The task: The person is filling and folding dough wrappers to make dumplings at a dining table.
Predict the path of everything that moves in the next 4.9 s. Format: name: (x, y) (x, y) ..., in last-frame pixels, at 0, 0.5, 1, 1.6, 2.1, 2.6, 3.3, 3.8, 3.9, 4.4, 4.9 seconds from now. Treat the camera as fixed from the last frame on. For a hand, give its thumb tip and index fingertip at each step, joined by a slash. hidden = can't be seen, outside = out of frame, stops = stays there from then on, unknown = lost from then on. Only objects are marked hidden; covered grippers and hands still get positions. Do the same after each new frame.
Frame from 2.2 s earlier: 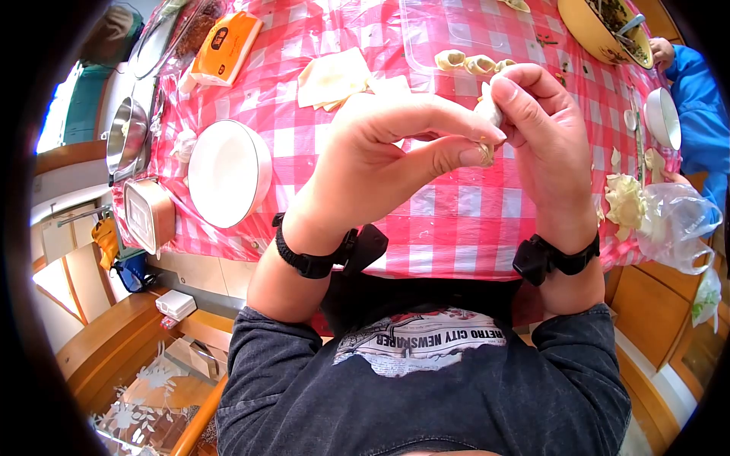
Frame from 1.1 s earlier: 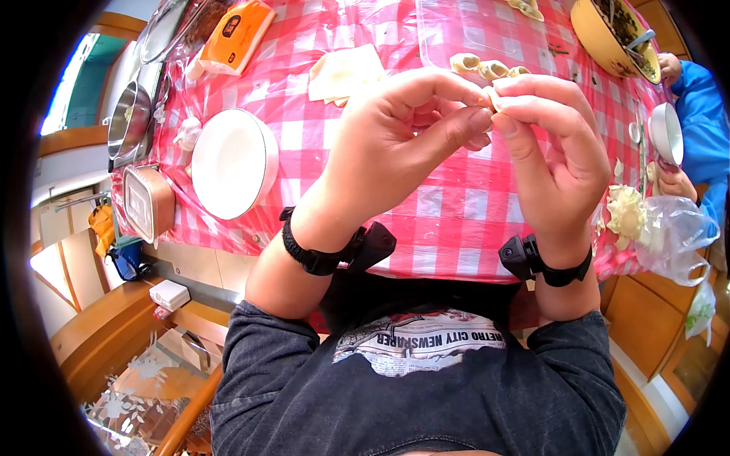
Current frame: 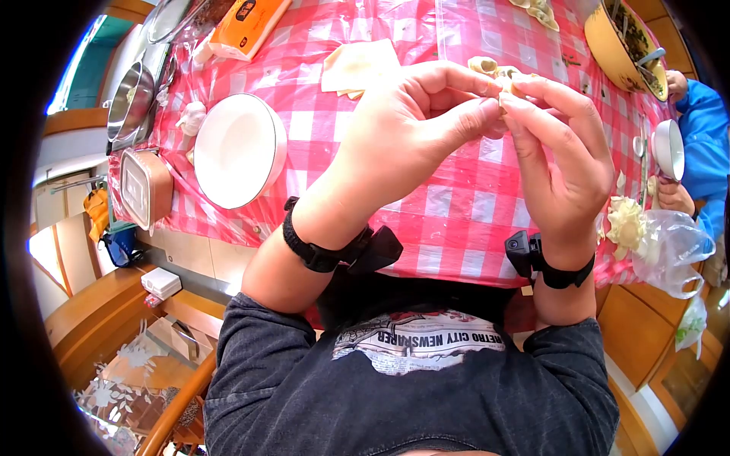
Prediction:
folded dumpling: (505, 91) (504, 84) (513, 96) (503, 92) (485, 76) (474, 66) (462, 63) (349, 103) (360, 95) (439, 79) (481, 75)
left hand: (492, 105)/(497, 92) (493, 103)/(495, 84) (497, 109)/(502, 92) (493, 102)/(493, 87) (474, 71)/(483, 72) (455, 58)/(473, 57) (454, 79)/(465, 57) (312, 115)/(375, 79) (330, 110)/(386, 80) (430, 81)/(450, 77) (467, 70)/(480, 67)
right hand: (510, 114)/(512, 99) (500, 136)/(504, 94) (546, 100)/(512, 83) (524, 99)/(508, 81) (546, 92)/(520, 78) (568, 93)/(552, 78) (419, 199)/(410, 131) (252, 204)/(241, 159) (251, 202)/(240, 155) (219, 174)/(225, 134) (580, 100)/(513, 68)

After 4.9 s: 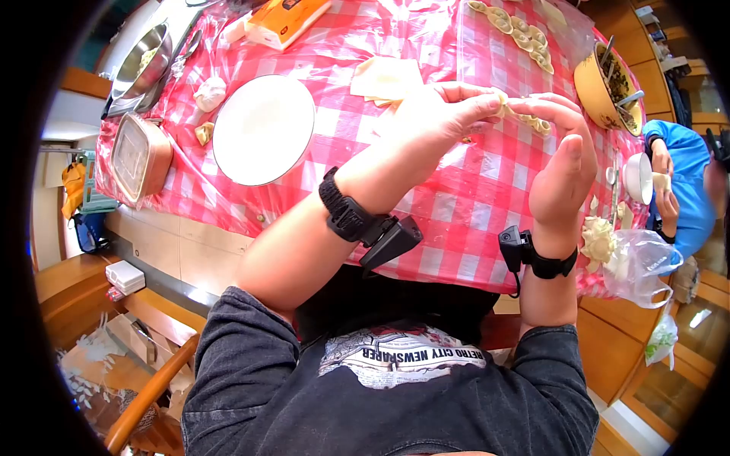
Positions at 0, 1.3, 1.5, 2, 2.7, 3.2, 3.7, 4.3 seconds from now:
folded dumpling: (502, 104) (501, 91) (501, 91) stops
left hand: (495, 98)/(500, 98) (488, 93)/(496, 83) (489, 93)/(498, 82) (485, 87)/(496, 82) unknown
right hand: (582, 126)/(535, 101) (526, 136)/(515, 97) (528, 141)/(515, 97) (519, 148)/(511, 97) (514, 149)/(510, 98) (515, 148)/(509, 98) (513, 146)/(509, 96) (541, 147)/(518, 92)

